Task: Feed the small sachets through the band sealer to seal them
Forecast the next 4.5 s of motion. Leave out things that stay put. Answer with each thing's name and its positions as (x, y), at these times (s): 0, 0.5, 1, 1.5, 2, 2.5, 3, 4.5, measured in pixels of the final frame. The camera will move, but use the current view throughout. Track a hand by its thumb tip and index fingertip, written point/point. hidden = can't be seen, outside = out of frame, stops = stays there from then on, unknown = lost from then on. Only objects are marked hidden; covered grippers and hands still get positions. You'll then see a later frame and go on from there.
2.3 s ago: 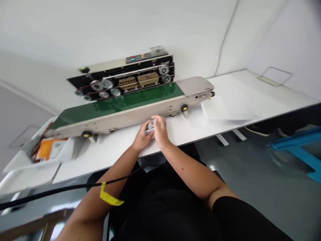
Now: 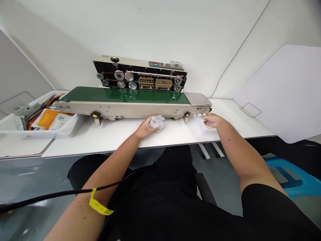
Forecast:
few white sachets: (203, 118) (222, 116) hidden hidden hidden hidden hidden hidden
left hand: (160, 128)/(157, 117) (160, 129)/(157, 118) (151, 121)/(154, 115) (157, 127)/(154, 117) (157, 131)/(153, 113) stops
right hand: (198, 117)/(200, 115) (218, 120)/(219, 116) (159, 124)/(161, 116) (158, 128)/(159, 118) (156, 130)/(161, 114) (155, 129)/(157, 119) (155, 129)/(158, 118) (158, 126)/(161, 116)

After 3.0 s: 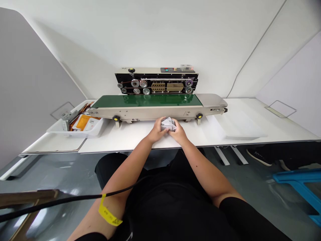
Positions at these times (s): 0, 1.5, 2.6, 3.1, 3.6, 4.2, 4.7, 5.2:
white sachet: hidden hidden hidden hidden hidden (165, 126) (165, 132) (186, 119)
left hand: (169, 129)/(165, 116) (170, 131)/(165, 119) (164, 130)/(163, 121) (165, 130)/(162, 115) (164, 129)/(162, 117) (161, 126)/(163, 123) (157, 123)/(158, 121) (158, 124)/(160, 121)
right hand: (167, 130)/(170, 119) (170, 127)/(173, 118) (170, 127)/(168, 121) (169, 127)/(168, 124) (171, 127)/(169, 124) (170, 130)/(170, 126) (177, 132)/(175, 131) (198, 117)/(199, 117)

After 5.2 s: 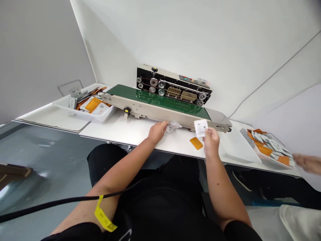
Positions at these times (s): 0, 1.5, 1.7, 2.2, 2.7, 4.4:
stack of white sachets: (172, 127) (173, 132) (175, 132) (181, 134) (175, 138) (176, 138)
white sachet: (201, 128) (183, 96) (183, 96) (183, 96) (183, 96) hidden
white sachet: hidden (190, 130) (195, 135) (193, 135) (194, 134) hidden
left hand: (166, 126)/(168, 124) (173, 135)/(174, 130) (172, 135)/(176, 133) (172, 139)/(180, 137) (173, 144)/(178, 133) (172, 140)/(177, 132)
right hand: (207, 129)/(206, 129) (191, 135)/(191, 134) (198, 137)/(196, 138) (196, 138)/(194, 137) (195, 139)/(194, 137) (260, 145)/(257, 147)

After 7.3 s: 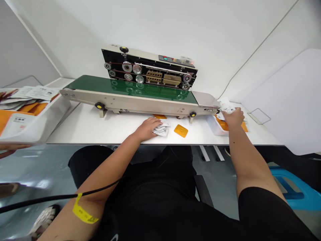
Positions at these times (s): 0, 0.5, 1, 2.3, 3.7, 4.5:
handful of white sachets: (228, 108) (229, 108) (243, 111) (177, 127) (171, 126) (171, 126)
right hand: (222, 111)/(233, 110) (227, 111)/(235, 108) (244, 111)/(255, 108) (185, 122)/(185, 121) (179, 124)/(179, 120) unknown

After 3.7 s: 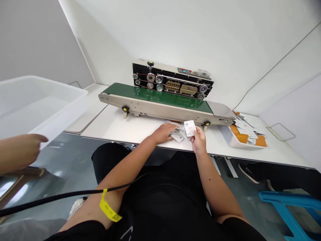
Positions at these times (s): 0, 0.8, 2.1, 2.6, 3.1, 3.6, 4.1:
white sachet: (190, 128) hidden (101, 105) stops
empty translucent plastic tray: (40, 107) (40, 107) hidden (86, 107) (89, 108) (83, 110) (83, 110)

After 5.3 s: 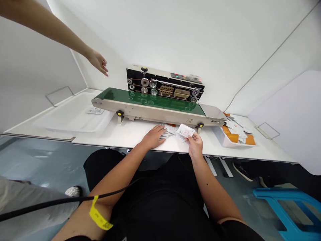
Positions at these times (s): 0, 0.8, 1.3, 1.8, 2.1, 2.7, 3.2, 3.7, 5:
white sachet: (185, 132) (199, 102) (184, 93) (184, 93) (184, 93) (184, 93) (184, 93) hidden hidden
white sachet: hidden hidden hidden (182, 132) (186, 132) (173, 134) (168, 141) (202, 103) (172, 95)
left hand: (165, 140)/(166, 131) (163, 139)/(166, 131) (164, 140)/(165, 129) (164, 138)/(165, 128) (164, 138)/(165, 127) (165, 138)/(165, 124) (165, 138)/(165, 134) (164, 134)/(164, 129) (163, 134)/(163, 131)
right hand: (188, 135)/(190, 134) (202, 102)/(200, 102) (176, 133)/(175, 126) (182, 135)/(184, 128) (187, 134)/(187, 131) (178, 134)/(177, 133) (172, 137)/(171, 133) (203, 109)/(202, 107) (183, 136)/(183, 130)

